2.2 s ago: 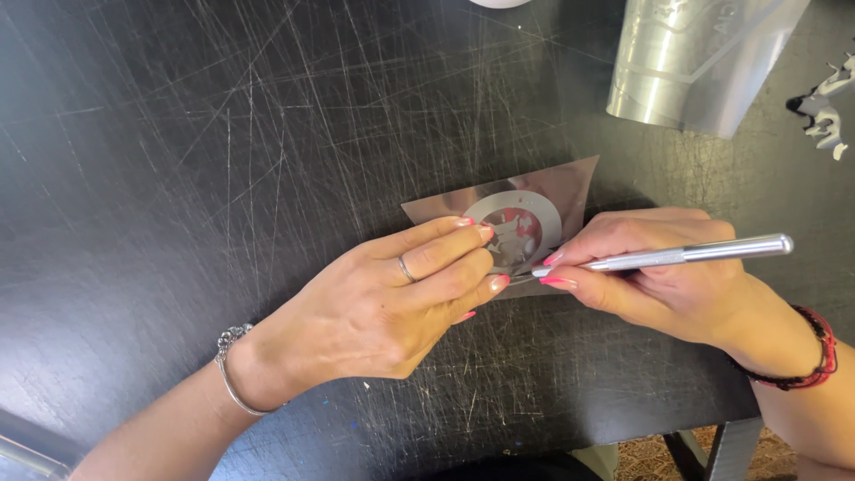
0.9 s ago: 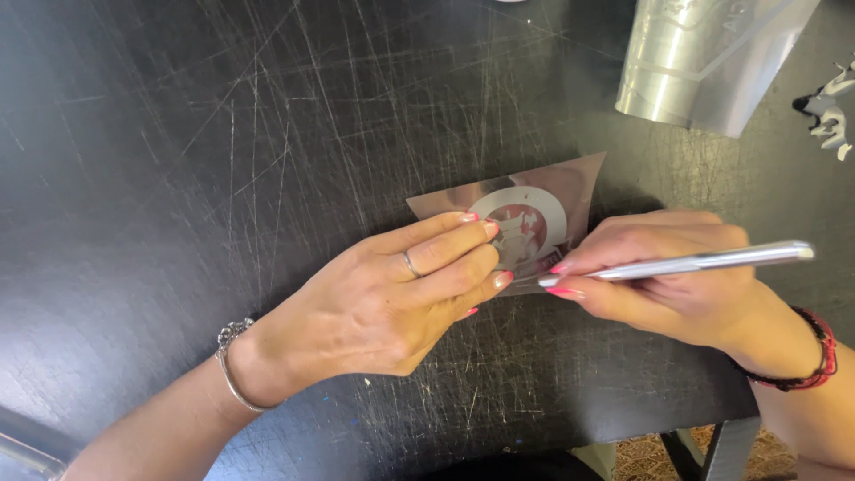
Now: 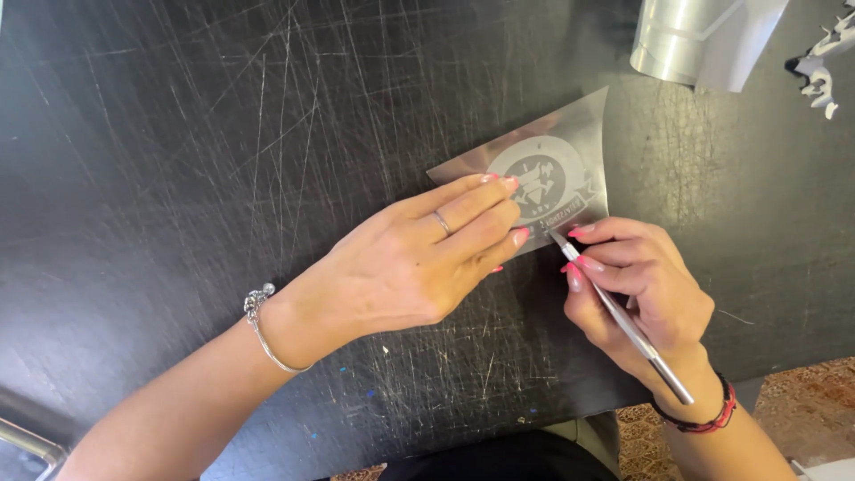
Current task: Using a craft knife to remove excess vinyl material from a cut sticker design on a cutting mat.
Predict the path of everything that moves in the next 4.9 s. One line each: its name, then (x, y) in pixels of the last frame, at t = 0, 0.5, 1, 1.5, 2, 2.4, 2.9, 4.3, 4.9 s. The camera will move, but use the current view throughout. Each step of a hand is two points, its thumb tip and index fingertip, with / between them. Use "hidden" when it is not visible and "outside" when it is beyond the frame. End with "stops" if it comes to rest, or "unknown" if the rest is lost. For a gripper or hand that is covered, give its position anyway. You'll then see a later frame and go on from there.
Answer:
silver craft knife: (619, 315) (611, 308) (596, 324) (613, 324) (603, 318) (599, 320) (599, 319) (618, 327) (605, 321)
left hand: (522, 249)/(513, 229) (500, 229)/(547, 202) (513, 229)/(504, 244) (515, 234)/(491, 244) (526, 252)/(522, 235) (525, 261)/(525, 228) (526, 250)/(521, 229) (528, 288)/(525, 224) (534, 284)/(518, 220)
right hand: (571, 263)/(593, 280) (568, 254)/(584, 270) (538, 298)/(558, 288) (562, 276)/(579, 285) (557, 272)/(574, 280) (556, 272)/(575, 282) (556, 270)/(576, 283) (567, 276)/(586, 290) (558, 264)/(581, 286)

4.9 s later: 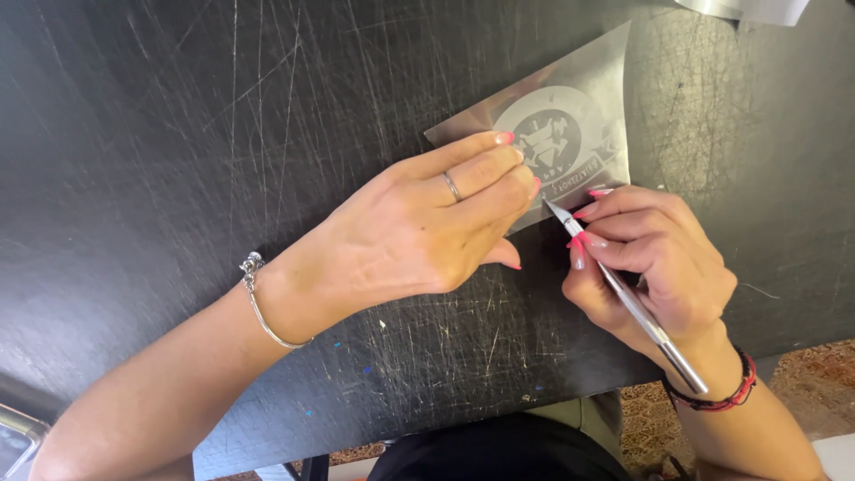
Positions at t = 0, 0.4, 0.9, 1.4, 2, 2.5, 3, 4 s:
silver craft knife: (624, 294) (627, 291) (636, 290) (629, 298) (644, 293) (649, 292) (654, 291) (641, 300)
left hand: (546, 254)/(531, 181) (548, 251)/(530, 181) (550, 234)/(533, 186) (549, 233)/(505, 209) (545, 219)/(521, 218) (541, 231)/(538, 202) (529, 217)/(543, 199) (514, 229)/(524, 213)
right hand: (573, 232)/(598, 256) (573, 235)/(594, 250) (580, 246)/(603, 257) (571, 259)/(590, 269) (578, 255)/(593, 265) stops

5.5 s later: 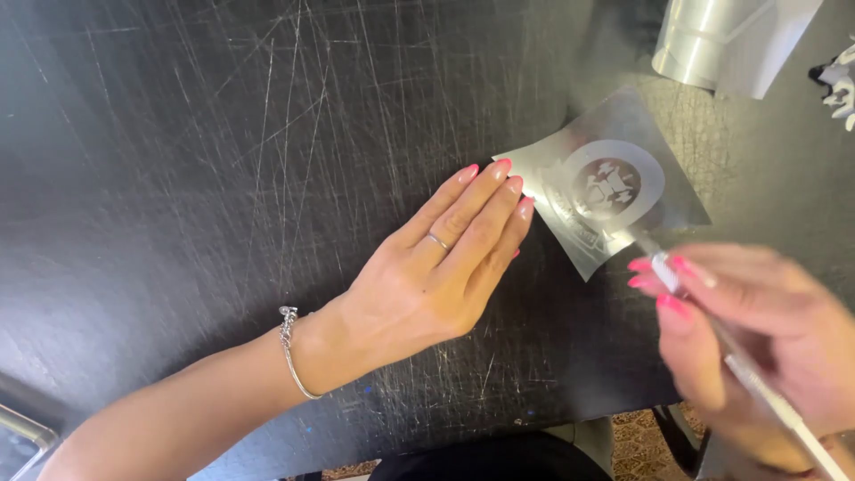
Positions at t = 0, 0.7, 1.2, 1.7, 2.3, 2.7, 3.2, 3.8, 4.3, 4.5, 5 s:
silver craft knife: (732, 351) (654, 269) (650, 265) (654, 265) (650, 264) stops
left hand: (522, 235)/(527, 205) (540, 250)/(534, 192) (541, 242)/(535, 188) (535, 239)/(533, 192) (534, 241)/(534, 190) (533, 241)/(533, 190) (536, 242)/(533, 191) (536, 241)/(533, 190) (535, 238)/(533, 190) (533, 238)/(532, 190) (539, 242)/(531, 186)
right hand: (652, 308)/(629, 273) (590, 233)/(608, 237) (584, 229)/(599, 231) (589, 227)/(605, 232) (581, 228)/(599, 232) (581, 224)/(596, 227) stops

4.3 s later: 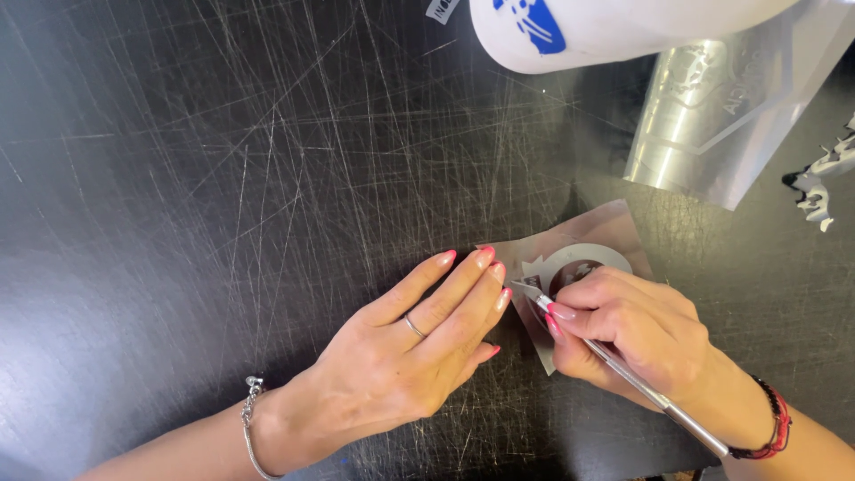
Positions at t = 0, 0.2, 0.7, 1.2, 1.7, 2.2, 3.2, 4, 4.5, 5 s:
silver craft knife: (620, 367) (619, 366) (618, 366) (618, 368) (614, 367) (613, 368) (666, 365) (657, 350) (652, 350) (659, 346)
clear vinyl sheet with round emblem: (572, 274) (572, 274) (572, 275) (571, 275) (572, 274) (572, 274) (575, 276) (565, 298) (568, 297) (570, 294)
right hand: (557, 313)/(571, 323) (558, 311)/(572, 321) (556, 314)/(572, 323) (555, 312)/(570, 322) (556, 311)/(572, 323) (552, 315)/(570, 323) (575, 317)/(589, 330) (569, 300)/(601, 313) (562, 304)/(592, 318) (566, 302)/(596, 319)

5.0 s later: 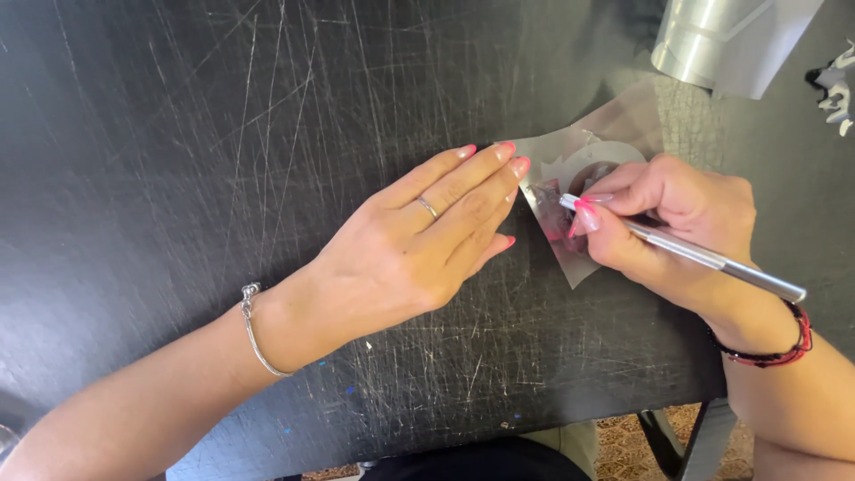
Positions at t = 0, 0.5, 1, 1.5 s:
silver craft knife: (677, 246) (670, 254) (657, 261) (657, 259)

